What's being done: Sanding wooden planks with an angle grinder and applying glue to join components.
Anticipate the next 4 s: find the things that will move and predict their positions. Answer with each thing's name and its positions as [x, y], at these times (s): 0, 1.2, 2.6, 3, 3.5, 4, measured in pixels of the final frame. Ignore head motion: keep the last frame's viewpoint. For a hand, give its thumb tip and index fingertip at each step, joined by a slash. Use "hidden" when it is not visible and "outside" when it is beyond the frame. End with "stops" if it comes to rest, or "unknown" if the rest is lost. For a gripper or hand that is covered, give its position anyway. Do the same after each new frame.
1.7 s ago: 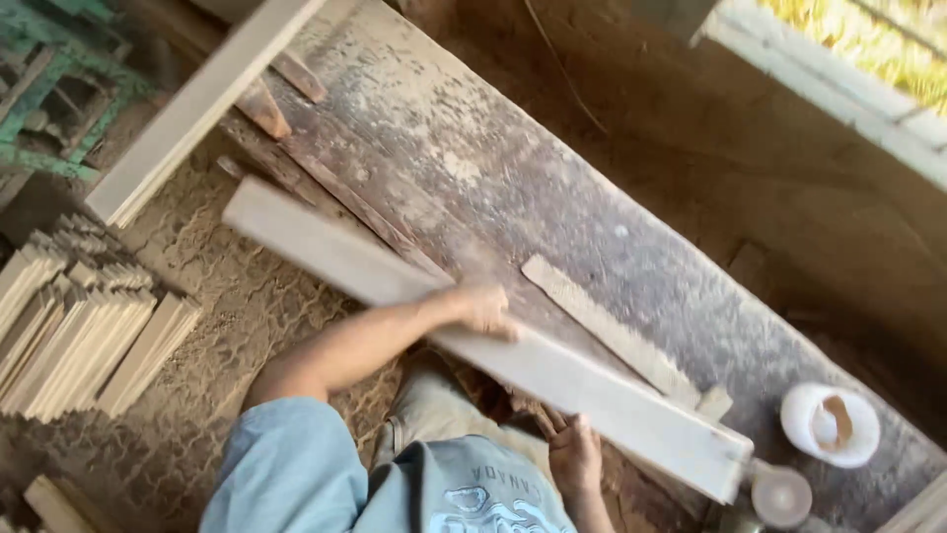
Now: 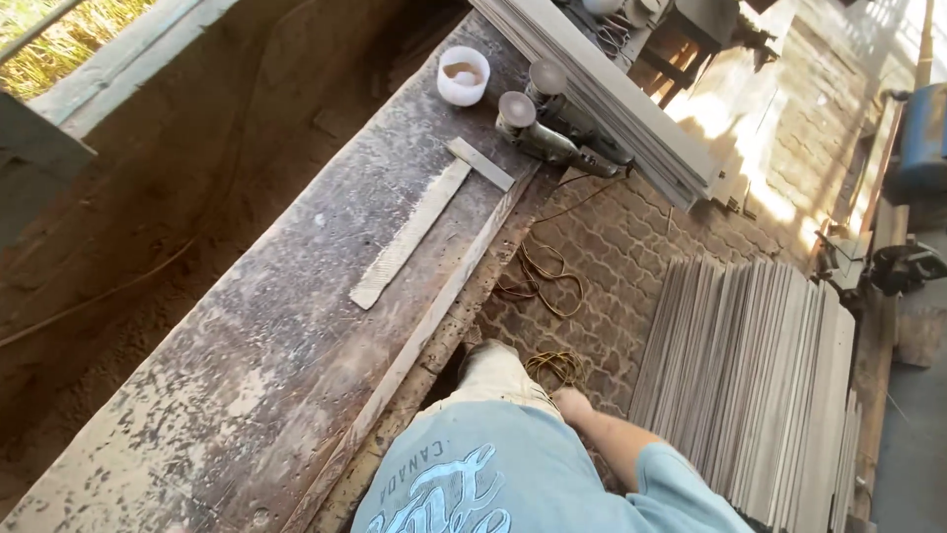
long pale wooden plank: [614, 86] [559, 13] [349, 461] [349, 406] [341, 381] [340, 398]
left hand: [206, 478]/[193, 480] [447, 336]/[438, 354] [389, 427]/[386, 421] [356, 397]/[361, 393] [395, 391]/[385, 404] [349, 397]/[321, 417]
right hand: [551, 402]/[556, 407] [633, 97]/[642, 60] [449, 242]/[448, 234] [453, 208]/[445, 185] [466, 289]/[452, 237] [468, 281]/[444, 248]

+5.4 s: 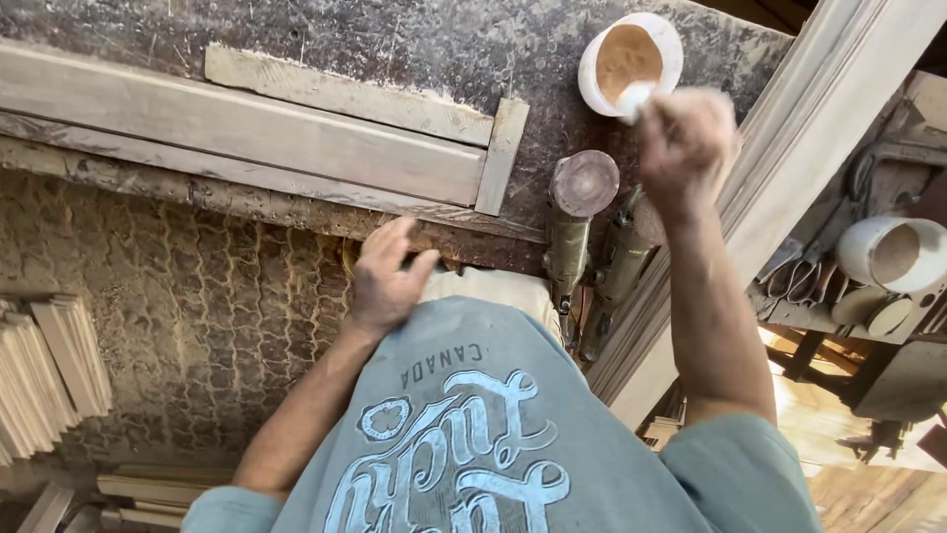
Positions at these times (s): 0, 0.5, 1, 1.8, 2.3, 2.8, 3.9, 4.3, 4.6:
small white glue bottle: [636, 101] hidden hidden [397, 359] [434, 203] [445, 194] [400, 167] stops
left hand: [438, 254]/[424, 240] [435, 380]/[429, 371] [360, 422]/[357, 418] [398, 385]/[425, 345] [450, 215]/[432, 198] [456, 198]/[435, 207] [411, 171]/[410, 174] stops
right hand: [636, 102]/[638, 114] [433, 387]/[438, 379] [413, 396]/[403, 370] [796, 137]/[785, 154] [630, 81]/[638, 87] [620, 55]/[618, 40] [436, 198]/[479, 156] [421, 210]/[469, 161] [420, 232]/[463, 184]

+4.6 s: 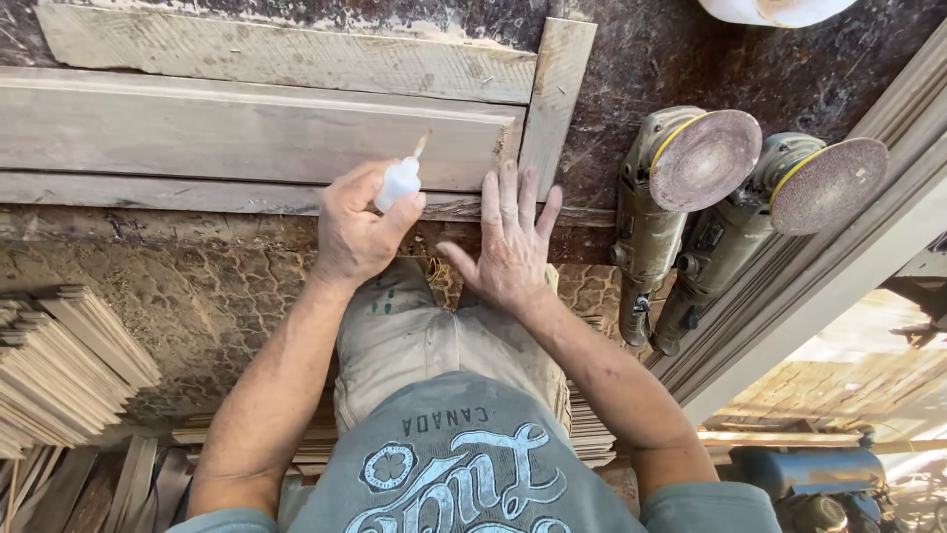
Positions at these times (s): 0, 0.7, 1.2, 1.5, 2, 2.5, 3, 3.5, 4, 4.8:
small white glue bottle: [398, 184] [473, 212] [496, 206] [474, 210] [411, 282] [213, 290] [344, 293] outside outside outside
angle grinder with sanding disc: [648, 225] [648, 225] [648, 225] [648, 225] [648, 225] [648, 225] [648, 225] [648, 225] [648, 225] [620, 295]
left hand: [422, 195]/[412, 180] [496, 212]/[460, 241] [513, 210]/[480, 235] [494, 214]/[464, 242] [429, 293]/[414, 290] [224, 301]/[188, 288] [269, 296]/[263, 263] [357, 275]/[328, 273] [441, 321]/[423, 293] [458, 355]/[439, 312]
right hand: [438, 244]/[490, 175] [498, 248]/[544, 194] [499, 247]/[544, 193] [498, 247]/[541, 192] [455, 238]/[504, 158] [299, 284]/[336, 225] [312, 304]/[353, 279] outside outside [548, 319]/[598, 287]

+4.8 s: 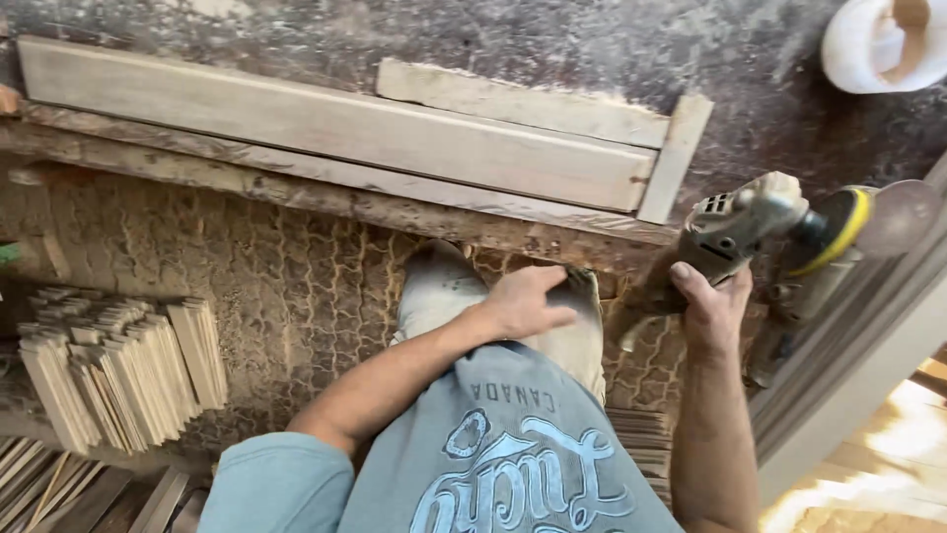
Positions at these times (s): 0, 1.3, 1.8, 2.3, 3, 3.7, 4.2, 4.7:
angle grinder with sanding disc: [718, 249] [571, 235] [576, 232] [578, 229] [488, 218] [481, 228] [502, 239] [572, 253]
left hand: [574, 318]/[558, 290] [532, 307]/[521, 319] [543, 304]/[528, 321] [552, 296]/[534, 291] [471, 296]/[465, 319] [469, 308]/[473, 341] [468, 311]/[464, 314] [525, 324]/[500, 327]
right hand: [663, 264]/[700, 246] [543, 257]/[554, 235] [551, 254]/[563, 236] [565, 240]/[567, 229] [456, 243]/[471, 220] [458, 261]/[476, 236] [470, 264]/[483, 240] [542, 267]/[544, 253]

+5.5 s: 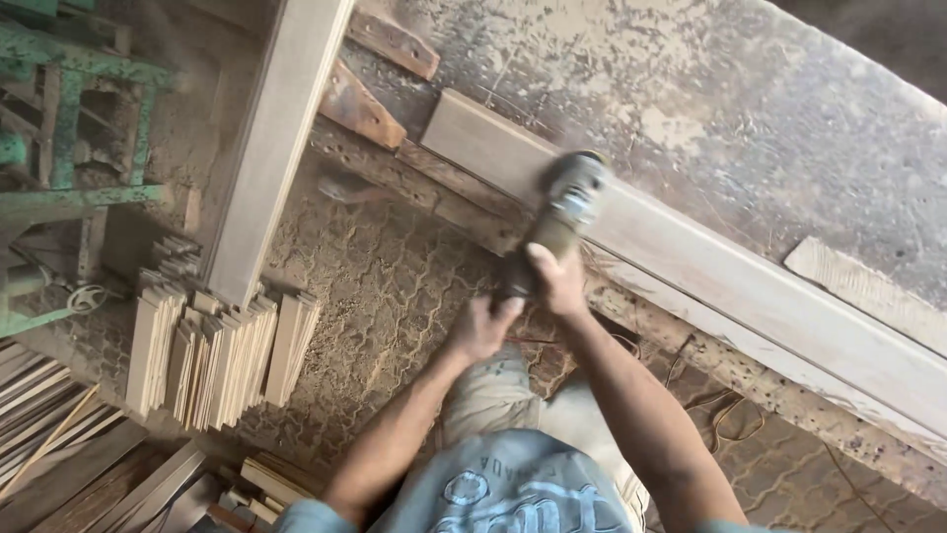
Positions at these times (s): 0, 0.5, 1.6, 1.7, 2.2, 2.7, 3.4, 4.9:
angle grinder with sanding disc: [555, 230] [495, 206] [685, 325] [603, 277] [434, 205] [831, 425] [628, 316] [845, 426]
left hand: [525, 303]/[508, 326] [459, 283]/[469, 316] [627, 392]/[612, 381] [554, 346]/[554, 344] [424, 281]/[438, 314] [739, 467]/[700, 461] [582, 377]/[559, 326] [798, 472]/[739, 471]
right hand: [509, 245]/[518, 224] [443, 230]/[457, 211] [655, 330]/[651, 318] [555, 291]/[559, 270] [398, 237]/[426, 224] [767, 406]/[747, 394] [583, 325]/[584, 310] [844, 436]/[828, 414]

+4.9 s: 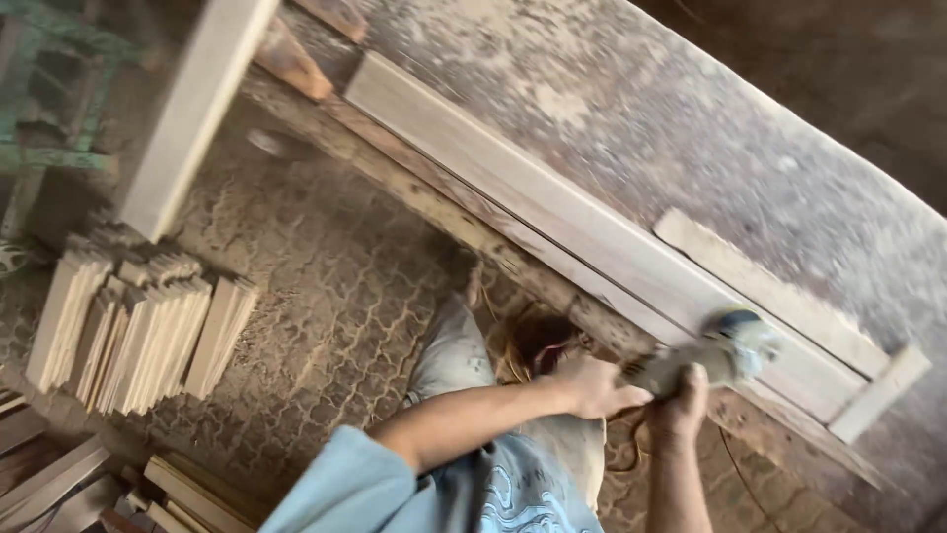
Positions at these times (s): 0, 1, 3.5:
long pale wooden plank: [592, 237] [592, 237] [606, 279]
angle grinder with sanding disc: [692, 363] [598, 318] [935, 491]
left hand: [646, 395]/[603, 404] [564, 392]/[539, 407] [669, 279]/[621, 271]
right hand: [691, 370]/[682, 355] [588, 343]/[594, 321] [794, 421]/[803, 395]

